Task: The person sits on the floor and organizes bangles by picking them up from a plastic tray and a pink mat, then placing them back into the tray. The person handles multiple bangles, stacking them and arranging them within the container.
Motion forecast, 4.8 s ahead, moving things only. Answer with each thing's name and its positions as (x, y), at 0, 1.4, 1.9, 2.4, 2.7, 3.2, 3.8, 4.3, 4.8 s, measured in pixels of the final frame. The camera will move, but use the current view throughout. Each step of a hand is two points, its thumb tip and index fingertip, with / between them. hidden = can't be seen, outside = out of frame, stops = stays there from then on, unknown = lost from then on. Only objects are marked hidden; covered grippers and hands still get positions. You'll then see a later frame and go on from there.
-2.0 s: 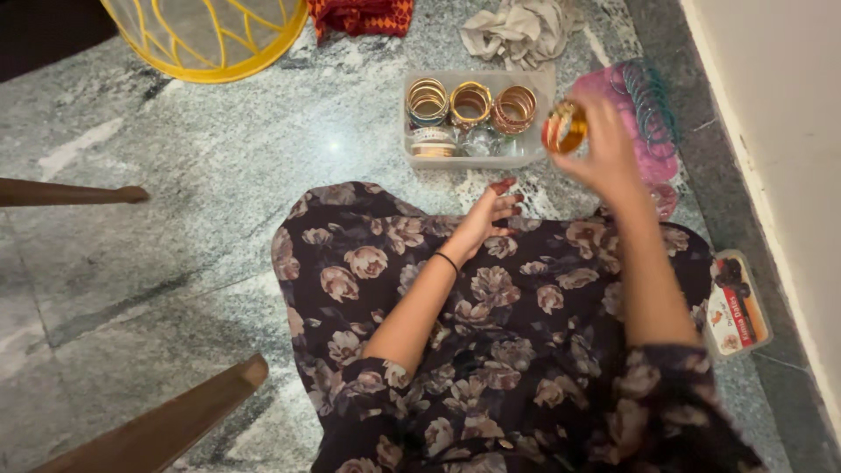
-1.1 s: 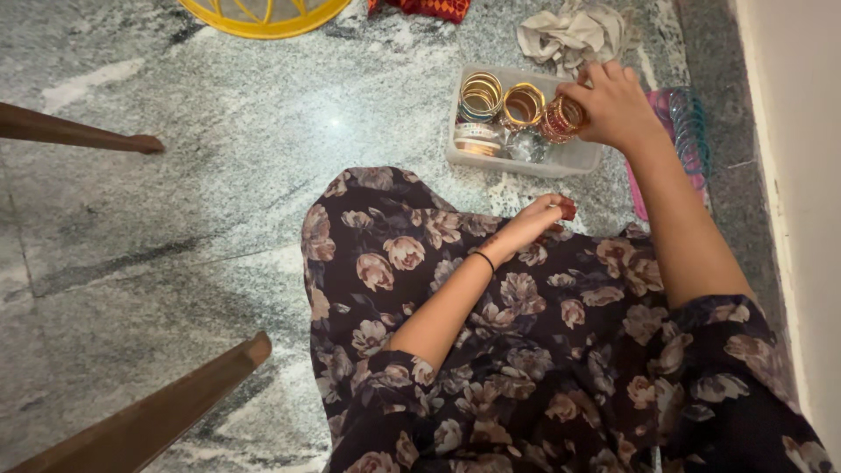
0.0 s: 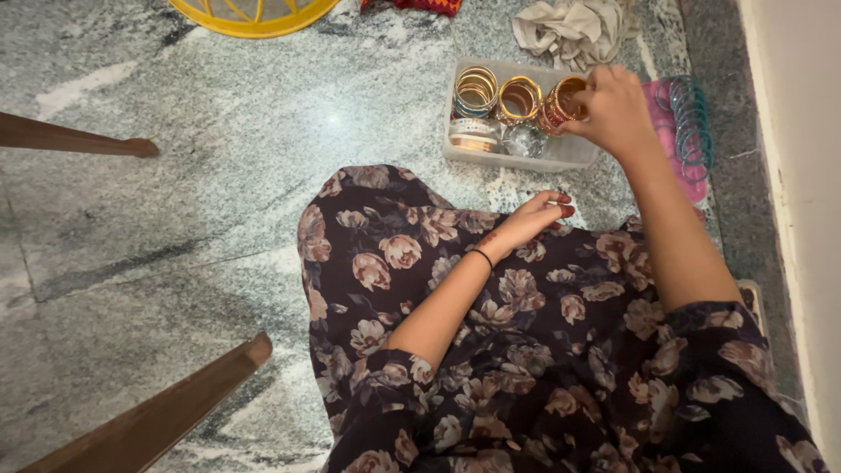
stack of thin teal bangles: (695, 147) (695, 147) (704, 172) (705, 173) (679, 167) (638, 199) (560, 241) (558, 220) (556, 215)
left hand: (567, 211)/(569, 203) (540, 232)/(544, 218) (535, 232)/(541, 220) (536, 234)/(538, 222) (530, 232)/(537, 221) (549, 243)/(548, 218) (556, 243)/(560, 239) (563, 235)/(568, 226) (560, 231)/(567, 223)
right hand: (561, 134)/(576, 108) (688, 179)/(695, 178) (693, 179)/(702, 178) (687, 178)/(697, 177) (660, 181)/(673, 172) (625, 207)/(621, 201) (588, 226)/(579, 210) (679, 184)/(709, 169) (676, 171)/(686, 166)

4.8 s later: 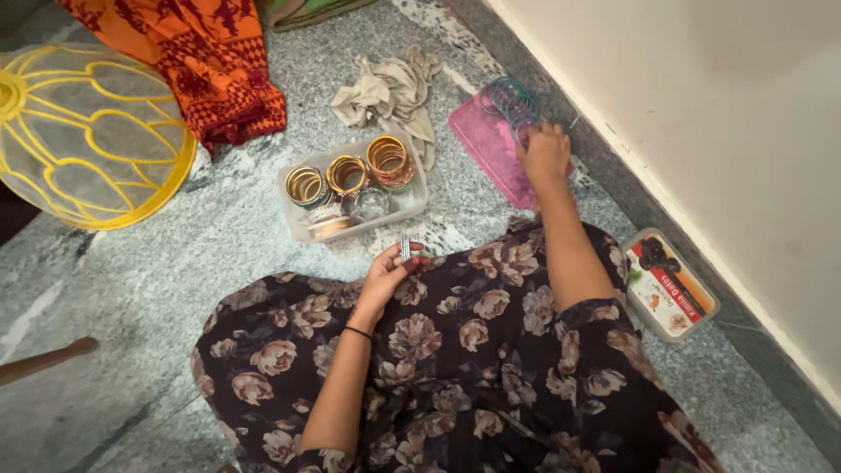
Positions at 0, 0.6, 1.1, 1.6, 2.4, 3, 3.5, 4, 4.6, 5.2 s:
stack of thin teal bangles: (406, 247) (407, 247) (400, 246) (400, 246) (421, 260) (404, 246) (405, 247) (407, 247) (409, 245) (414, 244)
few thin teal bangles: (528, 134) (437, 232) (405, 245) (408, 246) hidden hidden hidden hidden hidden hidden
few thin teal bangles: hidden hidden hidden hidden hidden (507, 107) (514, 107) (507, 113) (497, 118) (421, 246)
left hand: (415, 260)/(421, 248) (420, 265)/(427, 251) (417, 262)/(413, 270) (416, 263)/(411, 273) (431, 274)/(437, 266) (419, 255)/(421, 250) (421, 257)/(420, 251) (421, 257)/(421, 250) (421, 257)/(425, 249) (414, 249)/(429, 244)
right hand: (518, 149)/(524, 141) (452, 238)/(450, 232) (423, 264)/(426, 256) (424, 265)/(428, 255) (418, 294)/(407, 245) (477, 162)/(485, 131) (513, 125)/(519, 121) (506, 128)/(513, 120) (498, 126)/(504, 119) (431, 261)/(442, 254)

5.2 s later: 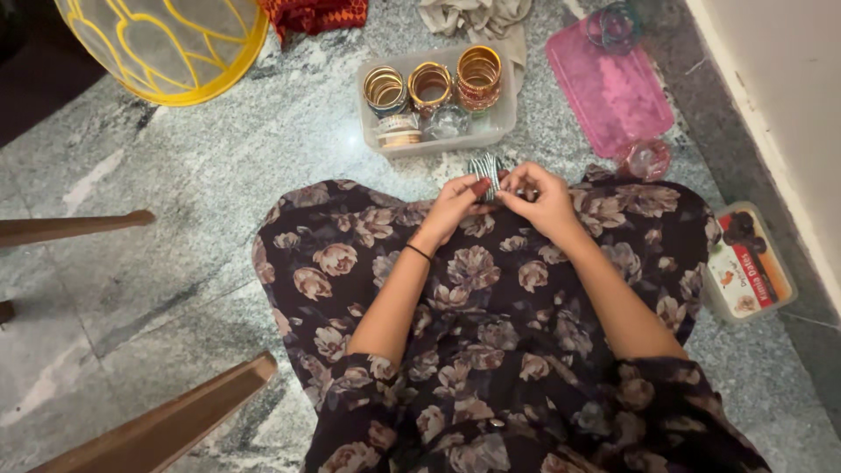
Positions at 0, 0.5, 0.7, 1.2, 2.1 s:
stack of thin teal bangles: (485, 173) (492, 194) (495, 198) (485, 194) (483, 185)
left hand: (483, 179)/(498, 178) (465, 175)/(498, 192) (487, 198)/(500, 200) (492, 201)/(502, 197) (484, 187)/(496, 185)
right hand: (501, 194)/(516, 188) (479, 227)/(490, 159) (479, 224)/(480, 179) (548, 142)/(556, 125) (603, 65)/(612, 58)

